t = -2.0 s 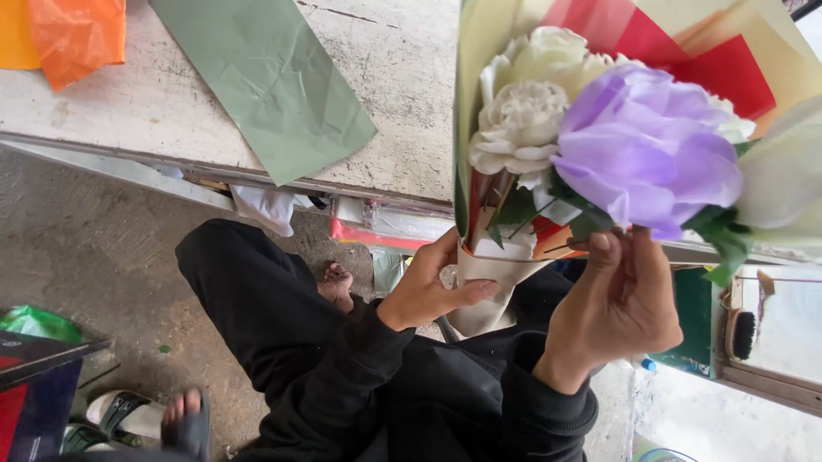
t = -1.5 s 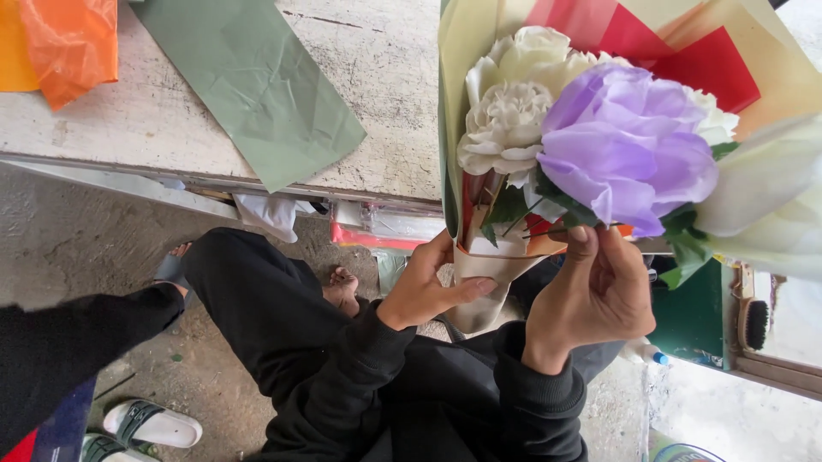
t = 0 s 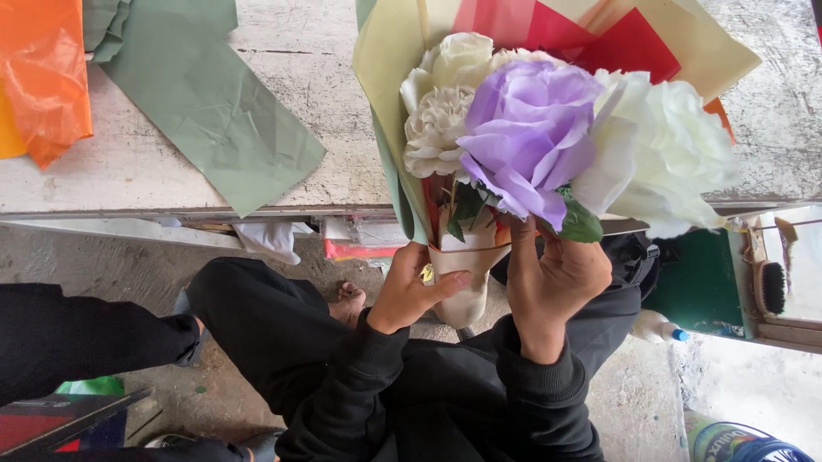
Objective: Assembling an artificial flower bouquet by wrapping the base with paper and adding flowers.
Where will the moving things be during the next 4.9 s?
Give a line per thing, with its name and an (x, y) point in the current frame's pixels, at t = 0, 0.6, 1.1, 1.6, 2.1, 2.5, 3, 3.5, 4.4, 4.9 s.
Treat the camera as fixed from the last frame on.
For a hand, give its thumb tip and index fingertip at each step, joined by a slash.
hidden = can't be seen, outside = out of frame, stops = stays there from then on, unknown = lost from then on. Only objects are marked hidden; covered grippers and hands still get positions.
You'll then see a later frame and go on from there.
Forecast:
paper-wrapped flower bouquet: (507, 148) (502, 147) (507, 146) (508, 148) (506, 145) (513, 149) (510, 142) (513, 136) (505, 91) (522, 111)
white artificial rose with stem: (655, 157) (646, 147) (633, 148) (620, 156) (617, 149) (621, 158) (622, 143) (624, 134) (672, 15) (717, 52)
left hand: (462, 282)/(459, 240) (467, 281)/(461, 242) (465, 281)/(458, 243) (469, 277)/(462, 237) (469, 277)/(461, 240) (470, 275)/(462, 240) (475, 278)/(467, 244) (479, 276)/(468, 242) (474, 241)/(474, 216) (480, 261)/(479, 229)
right hand: (531, 211)/(535, 204) (527, 215)/(532, 205) (517, 214)/(520, 207) (500, 216)/(504, 218) (500, 216)/(505, 218) (497, 217)/(507, 216) (507, 216)/(516, 211) (508, 209)/(519, 203) (550, 221)/(555, 222) (541, 224)/(542, 199)

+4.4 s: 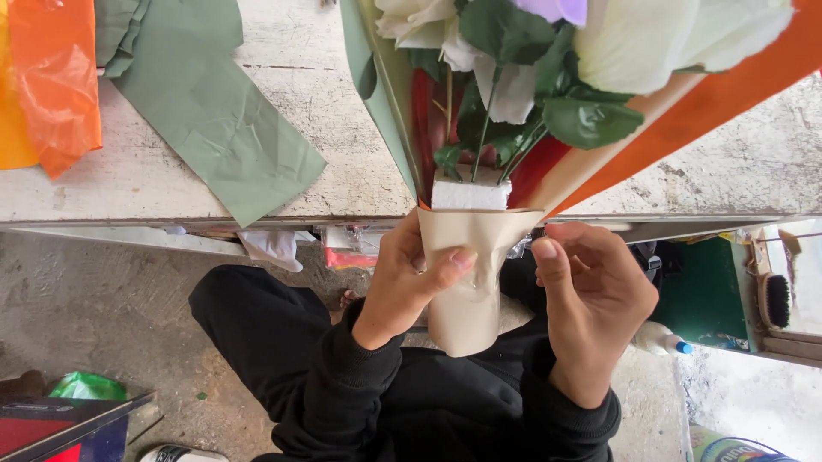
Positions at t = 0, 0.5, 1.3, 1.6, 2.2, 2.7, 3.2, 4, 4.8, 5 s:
paper-wrapped flower bouquet: (501, 109) (517, 129) (493, 126) (491, 125) (494, 125) (501, 130) (506, 127) (488, 105) (451, 73) (450, 70)
white artificial rose with stem: (661, 38) (704, 76) (653, 53) (654, 50) (673, 60) (693, 69) (690, 66) (663, 37) hidden hidden
left hand: (470, 254)/(470, 229) (475, 275)/(475, 242) (462, 276)/(466, 245) (460, 273)/(467, 241) (464, 277)/(467, 245) (467, 285)/(470, 250) (470, 278)/(470, 241) (486, 235)/(452, 206) (476, 139)/(486, 148) (474, 136)/(483, 128)
right hand: (545, 236)/(551, 236) (536, 239)/(536, 214) (528, 212)/(516, 213) (538, 209)/(516, 212) (543, 237)/(555, 239) (529, 216)/(534, 225) (540, 259)/(527, 231) (527, 257)/(530, 224) (633, 282)/(618, 270) (644, 289)/(630, 277)

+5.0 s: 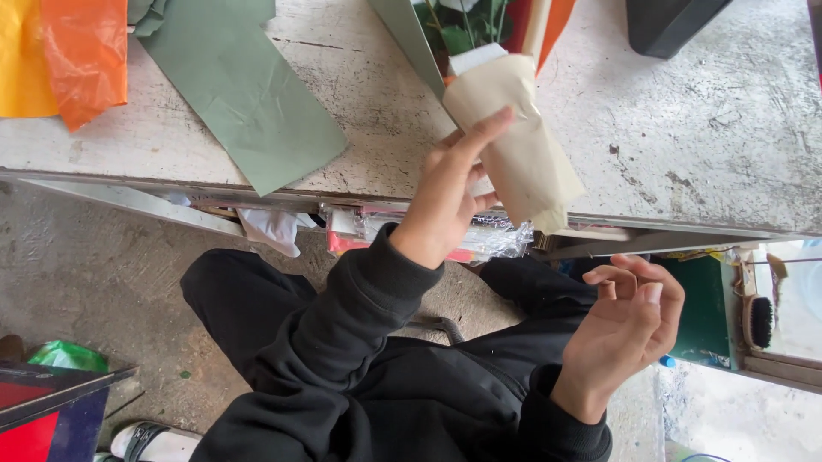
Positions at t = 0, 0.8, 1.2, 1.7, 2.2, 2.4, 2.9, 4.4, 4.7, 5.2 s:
paper-wrapped flower bouquet: (485, 58) (483, 48) (479, 53) (476, 55) (478, 53) (478, 54) (482, 54) (466, 16) stops
green wrapping sheet with white border: (245, 98) (245, 98) (245, 98) (245, 98) (245, 98) (245, 98) (245, 98) (233, 105) (288, 121) (298, 121)
left hand: (505, 122)/(508, 120) (503, 159)/(469, 96) (494, 161)/(468, 101) (494, 159)/(470, 97) (497, 159)/(472, 100) (497, 159)/(472, 100) (499, 165)/(474, 100) (278, 152)/(260, 129) (316, 218)/(314, 172) (308, 208)/(316, 166)
right hand: (651, 284)/(637, 273) (581, 205)/(569, 171) (592, 191)/(578, 160) (568, 168)/(545, 172) (559, 167)/(533, 167) (558, 170)/(532, 167) (563, 174)/(539, 172) (510, 297)/(523, 287) (526, 302)/(527, 298) (499, 315)/(497, 310)

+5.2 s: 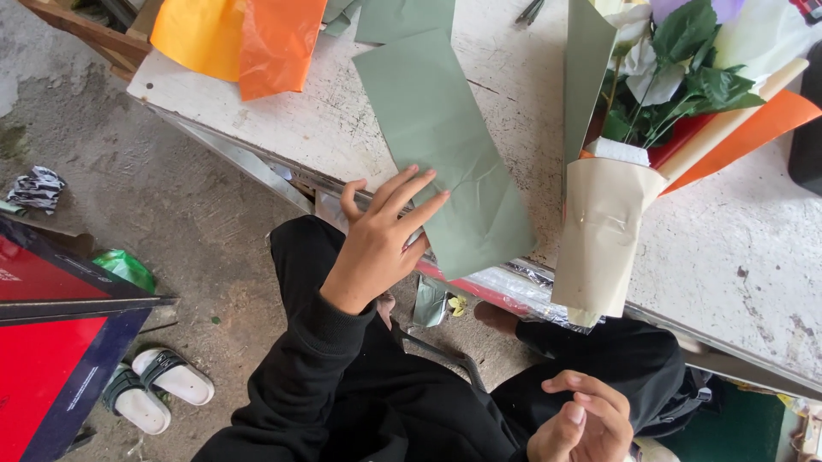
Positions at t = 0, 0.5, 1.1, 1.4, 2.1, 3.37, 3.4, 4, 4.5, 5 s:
green wrapping sheet with white border: (444, 151) (442, 146) (434, 134) (433, 126) (397, 115) (432, 209) (434, 213) (434, 222) (436, 221) (421, 207)
left hand: (419, 229)/(447, 197) (404, 225)/(444, 203) (433, 219)/(435, 197) (430, 192)/(413, 212) (422, 141)/(414, 129) (416, 257)/(435, 260) (406, 246)/(433, 257) (391, 235)/(423, 239) (406, 263)/(419, 255) (404, 252)/(400, 258)
right hand: (582, 403)/(580, 396) (568, 409)/(563, 403) (555, 402)/(547, 396) (545, 389)/(538, 385) (552, 382)/(544, 379) (525, 364)/(519, 361) (522, 363)/(518, 361) (467, 320)/(481, 284) (481, 288)/(494, 269) (487, 254)/(461, 255)

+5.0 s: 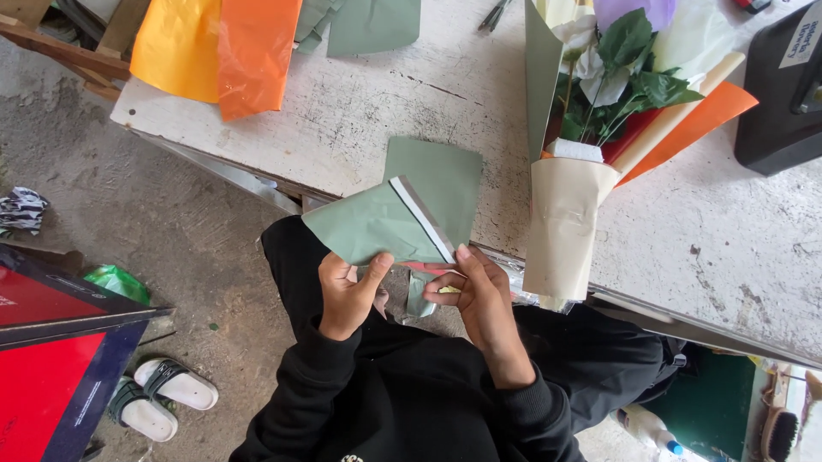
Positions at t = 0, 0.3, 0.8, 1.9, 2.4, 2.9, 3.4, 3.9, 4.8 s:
green wrapping sheet with white border: (401, 212) (392, 209) (387, 214) (432, 223) (424, 231) (419, 228) (403, 229) (404, 235) (431, 231)
left hand: (388, 256)/(385, 260) (378, 244)/(375, 234) (373, 239)/(343, 212) (407, 251)/(390, 225) (404, 260)/(400, 251) (399, 250)/(395, 267) (391, 248)/(383, 254) (389, 259)/(372, 227) (416, 248)/(406, 234)
right hand: (464, 251)/(441, 253) (448, 257)/(440, 250) (433, 257)/(435, 257) (451, 264)/(472, 245) (445, 270)/(462, 260) (443, 286)/(491, 247) (445, 291)/(463, 288) (451, 306)/(483, 242) (475, 279)/(473, 266)

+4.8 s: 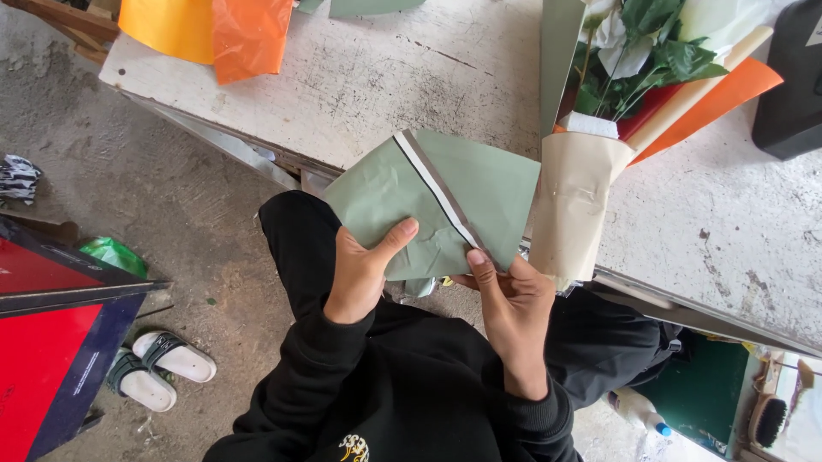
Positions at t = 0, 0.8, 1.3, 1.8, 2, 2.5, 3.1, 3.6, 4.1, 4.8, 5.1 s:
green wrapping sheet with white border: (433, 205) (414, 216) (429, 212) (449, 215) (436, 223) (447, 216) (445, 212) (448, 209) (418, 226) (420, 220) (425, 220)
left hand: (417, 222)/(407, 207) (421, 225)/(406, 211) (415, 228)/(398, 204) (434, 233)/(418, 213) (444, 235)/(427, 216) (436, 233)/(418, 215) (429, 229)/(411, 213) (439, 228)/(423, 214) (441, 234)/(434, 218) (432, 239)/(437, 222) (446, 250)/(441, 231)
right hand: (476, 256)/(474, 243) (460, 246)/(484, 237) (466, 261)/(504, 227) (467, 250)/(493, 231) (466, 255)/(485, 244) (441, 260)/(454, 252) (447, 259)/(453, 254) (461, 262)/(470, 251) (442, 273)/(455, 260) (433, 285)/(450, 240) (423, 290)/(447, 237)

